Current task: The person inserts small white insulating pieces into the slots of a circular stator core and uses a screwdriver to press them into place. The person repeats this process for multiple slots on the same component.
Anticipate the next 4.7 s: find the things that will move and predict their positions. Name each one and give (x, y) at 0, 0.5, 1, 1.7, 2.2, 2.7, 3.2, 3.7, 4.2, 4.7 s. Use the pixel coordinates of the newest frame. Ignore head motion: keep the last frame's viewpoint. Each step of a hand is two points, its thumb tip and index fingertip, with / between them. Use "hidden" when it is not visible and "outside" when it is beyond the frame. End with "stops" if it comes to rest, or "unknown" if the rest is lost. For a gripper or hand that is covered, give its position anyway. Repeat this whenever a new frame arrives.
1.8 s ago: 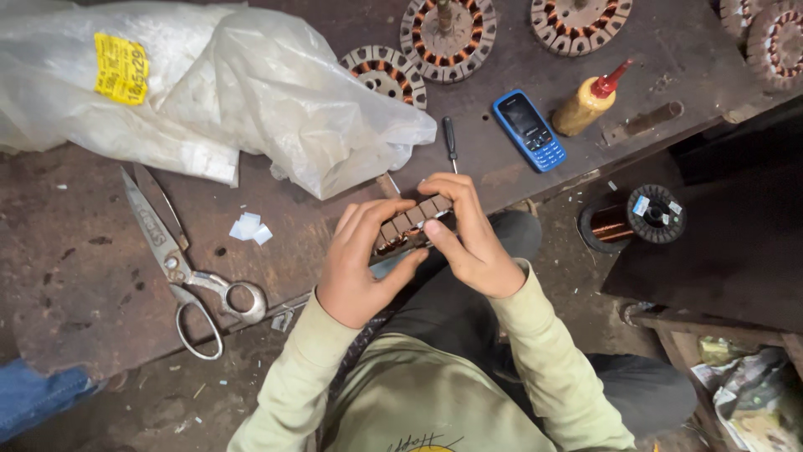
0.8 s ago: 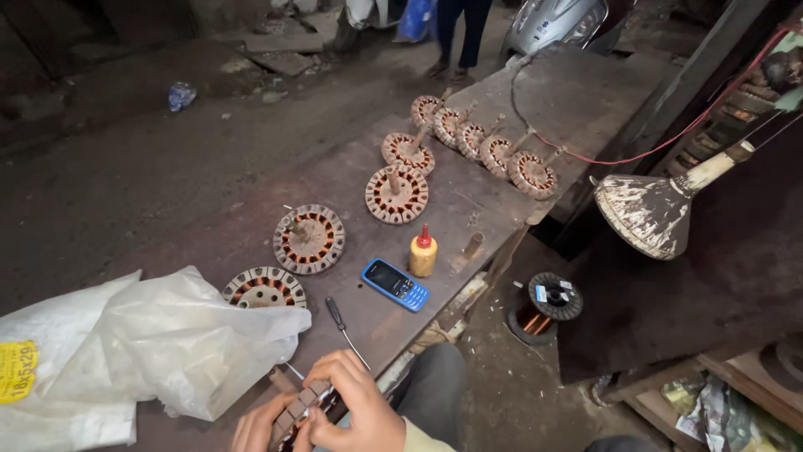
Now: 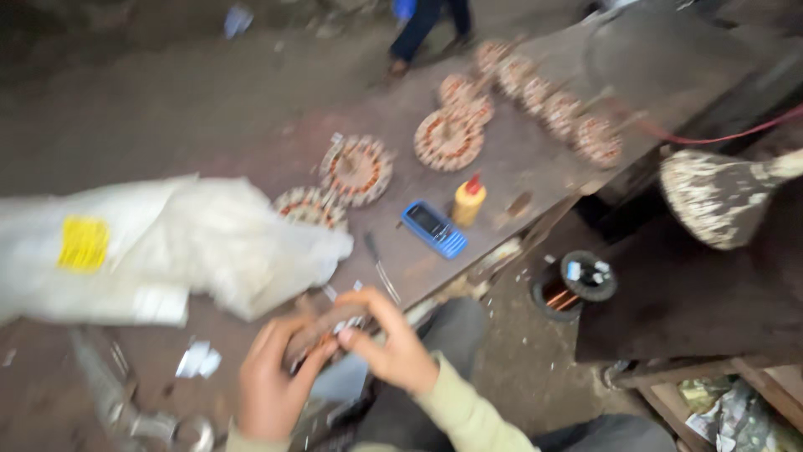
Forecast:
circular stator core with copper windings: (325, 333) (325, 338) (322, 327) (297, 337) (312, 321) stops
small white insulating piece: hidden hidden hidden hidden (228, 369) (328, 368) (331, 351) (336, 354) (337, 340) (345, 341)
left hand: (327, 343)/(308, 321) (320, 359)/(315, 326) (317, 340)/(304, 314) (195, 389)/(185, 376) (220, 374)/(217, 366) (316, 383)/(322, 365) (327, 355)/(327, 347) (328, 363)/(324, 339) (327, 357)/(326, 338) (339, 361)/(338, 349)
right hand: (345, 334)/(341, 305) (339, 338)/(337, 307) (328, 328)/(328, 303) (309, 355)/(315, 322) (305, 378)/(302, 366) (336, 371)/(330, 360) (333, 367)/(328, 357) (344, 370)/(340, 343) (342, 354)/(338, 337) (348, 361)/(346, 347)

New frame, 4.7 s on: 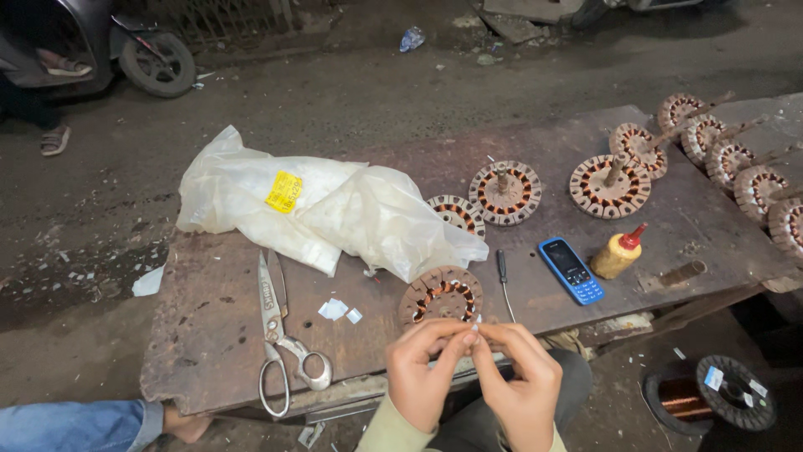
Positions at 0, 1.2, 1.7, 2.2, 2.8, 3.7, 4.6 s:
circular stator core with copper windings: (442, 300) (442, 300) (442, 300) (442, 300) (433, 300) (448, 304) (451, 324)
small white insulating piece: (477, 321) (484, 331) (471, 320) (457, 308) (445, 285) (457, 303) (461, 331)
left hand: (467, 337)/(468, 327) (472, 338)/(476, 331) (464, 343)/(462, 336) (435, 313)/(425, 301) (434, 296)/(424, 277) (451, 317)/(443, 288) (460, 340)/(444, 306)
right hand: (475, 339)/(477, 326) (484, 340)/(488, 328) (470, 341)/(471, 326) (464, 314)/(463, 304) (471, 298)/(456, 284) (473, 322)/(465, 303) (453, 353)/(468, 297)

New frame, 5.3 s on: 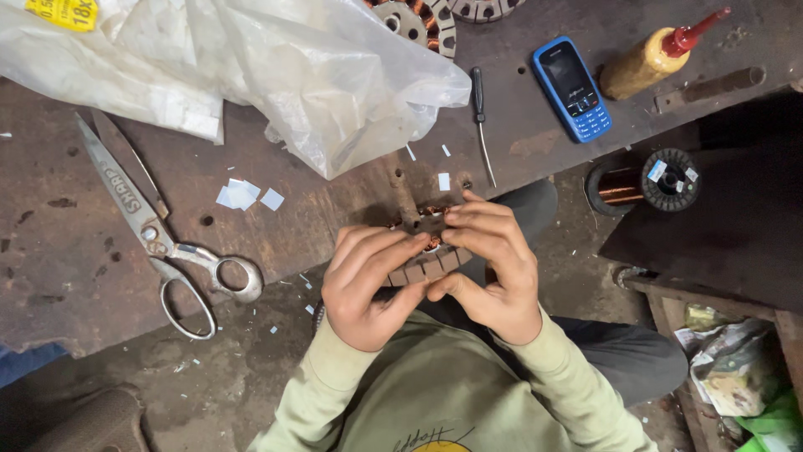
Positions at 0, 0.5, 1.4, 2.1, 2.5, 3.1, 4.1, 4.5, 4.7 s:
circular stator core with copper windings: (425, 251) (430, 259) (428, 233) (428, 214) (425, 231) (401, 186) (410, 186) stops
small white insulating piece: (272, 198) (272, 198) (272, 198) (272, 198) (272, 198) (279, 211) (359, 205) (401, 201) (409, 192)
left hand: (428, 282)/(415, 239) (444, 290)/(424, 242) (431, 257)/(425, 222) (432, 246)/(417, 210) (440, 267)/(432, 229) (269, 228)/(284, 212) (380, 241)/(392, 229) (399, 221)/(397, 207) (400, 222)/(397, 192)
right hand: (425, 290)/(450, 233) (435, 293)/(458, 243) (442, 251)/(456, 207) (459, 231)/(470, 194) (453, 241)/(466, 206) (429, 170)/(433, 131) (414, 241)/(408, 225) (421, 240)/(415, 221) (420, 232)/(417, 206)

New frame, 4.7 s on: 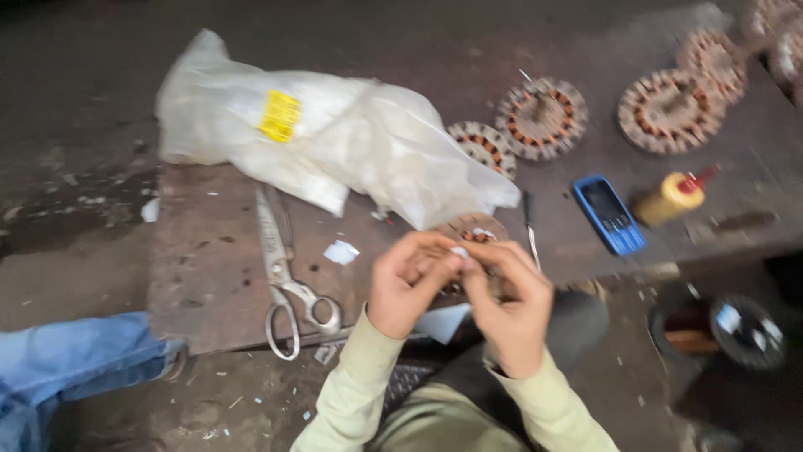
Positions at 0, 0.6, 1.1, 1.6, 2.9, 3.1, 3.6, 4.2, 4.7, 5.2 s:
circular stator core with copper windings: (468, 249) (468, 249) (468, 249) (468, 249) (459, 263) stops
small white insulating piece: (459, 252) (464, 246) (467, 241) hidden (467, 238) (464, 237) (466, 237) (466, 238) (461, 241) (469, 249)
left hand: (451, 264)/(451, 244) (451, 248)/(457, 231) (456, 248)/(461, 232) (469, 240)/(470, 231) (456, 257)/(452, 233) (457, 255)/(453, 234) (457, 251)/(449, 231) (455, 251)/(448, 234) (455, 255)/(449, 238) (459, 261)/(451, 241)
right hand: (464, 262)/(463, 243) (471, 240)/(472, 227) (468, 249)/(471, 233) (471, 246)/(476, 229) (487, 244)/(480, 232) (490, 248)/(477, 234) (492, 251)/(477, 235) (483, 241)/(475, 237) (485, 246)/(475, 239) (483, 247)/(480, 245)

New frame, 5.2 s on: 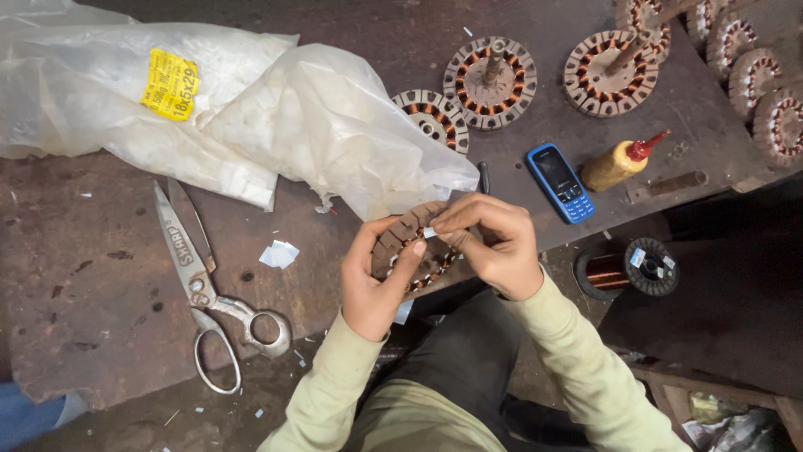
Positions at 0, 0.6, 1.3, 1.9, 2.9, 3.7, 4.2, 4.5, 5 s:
circular stator core with copper windings: (415, 246) (415, 246) (420, 252) (406, 254) (428, 271) (455, 264) stops
small white insulating piece: (429, 232) (431, 227) (444, 241) (479, 248) (484, 270) (482, 269) (475, 272) (470, 270) (477, 264)
left hand: (418, 246)/(407, 223) (422, 242)/(410, 223) (422, 262)/(406, 238) (402, 272)/(399, 250) (429, 280)/(419, 251) (458, 279)/(450, 247) (457, 281)/(449, 249) (458, 282)/(450, 248) (460, 278)/(455, 247)
right hand: (443, 228)/(442, 228) (470, 235)/(451, 228) (477, 247)/(462, 241) (498, 270)/(492, 256) (511, 282)/(500, 277) (500, 285)/(498, 273) (499, 284)/(495, 275) (499, 291)/(490, 277) (490, 301)/(489, 278)

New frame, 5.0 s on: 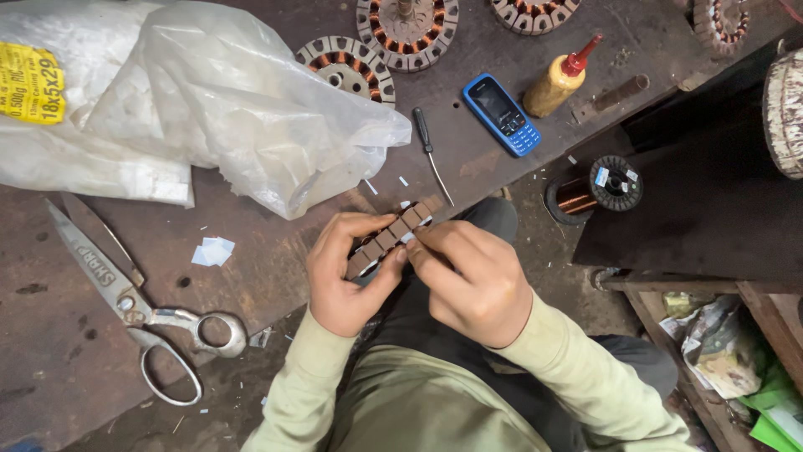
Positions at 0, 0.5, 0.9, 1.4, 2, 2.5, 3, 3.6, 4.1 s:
circular stator core with copper windings: (389, 239) (401, 240) (392, 236) (381, 241) (366, 246) (382, 269) (401, 280) (396, 280) (376, 238)
small white insulating piece: (408, 237) (413, 235) hidden hidden hidden hidden (410, 281) (412, 265) hidden
left hand: (399, 251)/(386, 220) (401, 256)/(378, 210) (388, 246)/(371, 219) (371, 245)/(358, 224) (355, 252)/(359, 225) (386, 265)/(376, 242) (408, 303)/(389, 267) (400, 300)/(385, 269) (375, 259)/(351, 226)
right hand: (430, 274)/(420, 252) (442, 255)/(449, 201) (428, 261)/(419, 206) (416, 253)/(407, 216) (409, 266)/(400, 223) (407, 294)/(408, 233) (407, 327)/(414, 253) (398, 325)/(405, 249) (383, 264)/(386, 204)

